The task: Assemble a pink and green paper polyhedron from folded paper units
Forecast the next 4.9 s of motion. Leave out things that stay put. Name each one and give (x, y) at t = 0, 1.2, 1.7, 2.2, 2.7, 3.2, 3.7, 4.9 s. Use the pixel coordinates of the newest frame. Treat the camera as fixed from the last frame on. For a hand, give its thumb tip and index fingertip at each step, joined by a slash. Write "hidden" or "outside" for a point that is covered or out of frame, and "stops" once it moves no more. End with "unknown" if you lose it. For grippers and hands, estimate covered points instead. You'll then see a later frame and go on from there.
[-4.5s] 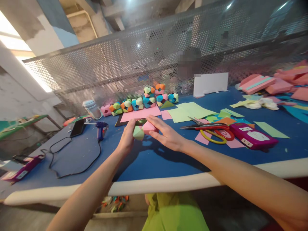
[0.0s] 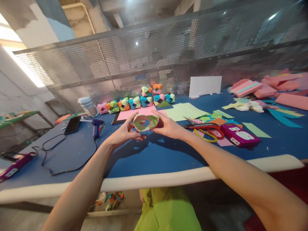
pink and green folded paper assembly: (140, 123) (138, 121) (140, 129) (140, 127) (141, 125) (142, 127) (142, 127) (145, 126)
pink folded paper unit with green tips: (153, 121) (152, 121) (149, 129) (149, 126) (150, 124) (153, 122) (153, 122) (156, 120)
left hand: (143, 135)/(138, 111) (143, 130)/(138, 110) (141, 121)/(143, 126) (144, 126)/(145, 127) (144, 128)/(141, 121) (142, 130)/(145, 125) (144, 129)/(145, 124) (148, 128)/(146, 123)
right hand: (151, 131)/(150, 110) (150, 129)/(149, 107) (147, 126)/(147, 127) (146, 133)/(146, 119) (147, 132)/(148, 116) (151, 124)/(149, 116) (152, 120)/(151, 120) (156, 114)/(152, 121)

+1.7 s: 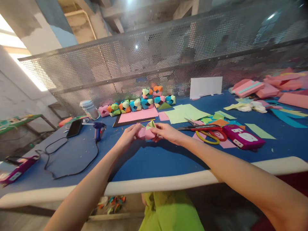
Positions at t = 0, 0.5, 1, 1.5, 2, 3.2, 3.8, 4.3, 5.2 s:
pink and green folded paper assembly: (141, 132) (142, 130) (142, 128) (143, 130) (144, 130) (147, 129) (148, 130) (147, 130) (139, 129)
pink folded paper unit with green tips: (151, 132) (150, 129) (151, 126) (154, 124) (155, 125) (157, 122) (158, 123) (156, 124) (152, 132)
left hand: (142, 124)/(145, 129) (145, 129)/(147, 129) (145, 130)/(143, 124) (144, 133)/(146, 127) (145, 131)/(147, 127) (149, 130)/(147, 125) (150, 131)/(148, 126) (152, 132)/(148, 127) (144, 136)/(140, 121)
right hand: (148, 129)/(148, 130) (148, 136)/(147, 121) (149, 135)/(149, 119) (152, 127)/(150, 119) (153, 122)/(153, 122) (157, 117)/(153, 123) (161, 114)/(154, 122) (158, 116)/(152, 123) (155, 138)/(153, 124)

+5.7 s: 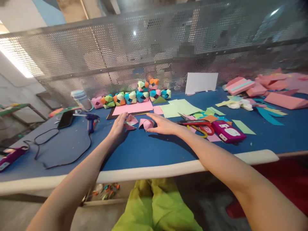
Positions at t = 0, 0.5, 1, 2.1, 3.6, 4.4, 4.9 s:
pink and green folded paper assembly: (131, 122) (130, 125) (131, 128) (137, 133) (134, 125) (132, 126) (137, 126)
left hand: (126, 113)/(129, 113) (123, 113)/(133, 119) (124, 113)/(134, 121) (139, 126)/(140, 126) (137, 130)/(135, 120) (128, 120)/(135, 120) (131, 122)/(138, 117)
right hand: (148, 131)/(144, 115) (146, 129)/(142, 120) (143, 127)/(143, 119) (153, 114)/(152, 114) (155, 129)/(144, 118) (151, 120)/(147, 118) (149, 122)/(145, 120)

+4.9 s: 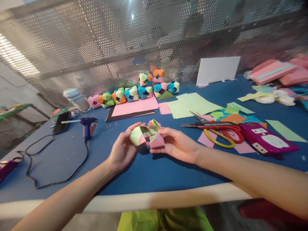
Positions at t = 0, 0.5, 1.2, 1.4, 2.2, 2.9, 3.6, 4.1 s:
pink and green folded paper assembly: (140, 135) (140, 143) (137, 140) (133, 134) (134, 136) (135, 136) (138, 140) (139, 136)
pink folded paper unit with green tips: (156, 135) (151, 135) (151, 140) (153, 137) (150, 143) (150, 138) (150, 140) (152, 138)
left hand: (132, 131)/(140, 124) (141, 132)/(146, 128) (140, 135)/(143, 126) (132, 132)/(135, 121) (133, 133)/(136, 123) (136, 131)/(138, 124) (134, 129)/(140, 126) (141, 139)/(142, 127)
right hand: (156, 132)/(149, 128) (155, 145)/(149, 124) (158, 148)/(145, 128) (159, 146)/(148, 124) (157, 152)/(145, 128) (154, 148)/(145, 123) (150, 151)/(142, 132) (152, 146)/(144, 131)

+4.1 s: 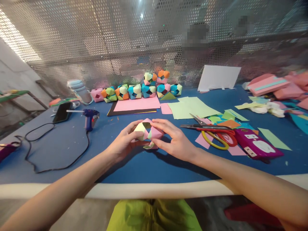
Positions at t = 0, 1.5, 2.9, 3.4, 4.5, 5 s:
right hand: (154, 140)/(148, 126) (157, 139)/(149, 127) (155, 137)/(150, 125) (155, 136)/(150, 124) (154, 132)/(150, 122) (156, 133)/(149, 120)

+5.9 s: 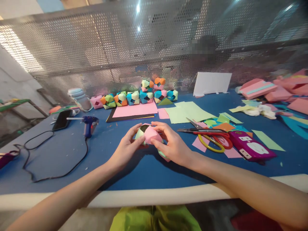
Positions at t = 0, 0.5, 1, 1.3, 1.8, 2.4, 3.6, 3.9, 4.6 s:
pink and green folded paper assembly: (141, 133) (138, 133) (137, 135) (137, 135) (137, 139) (138, 142) (144, 142) (141, 140) (133, 136)
pink folded paper unit with green tips: (153, 135) (148, 137) (145, 141) (145, 141) (144, 143) (145, 142) (147, 142) (145, 136) (138, 136)
green folded paper unit with pink tips: (164, 155) (164, 155) (164, 155) (164, 155) (164, 155) (164, 155) (164, 155) (164, 155) (172, 154)
left hand: (145, 136)/(143, 125) (138, 130)/(135, 130) (138, 131)/(137, 126) (138, 133)/(138, 127) (136, 136)/(141, 132) (142, 140)/(145, 134) (152, 152)/(149, 134) (145, 135)/(144, 129) (129, 121)/(137, 126)
right hand: (153, 140)/(151, 132) (153, 145)/(147, 136) (152, 148)/(145, 140) (152, 148)/(147, 140) (151, 149)/(147, 141) (151, 148)/(146, 140) (150, 145)/(148, 143) (160, 133)/(154, 133) (169, 169)/(160, 153)

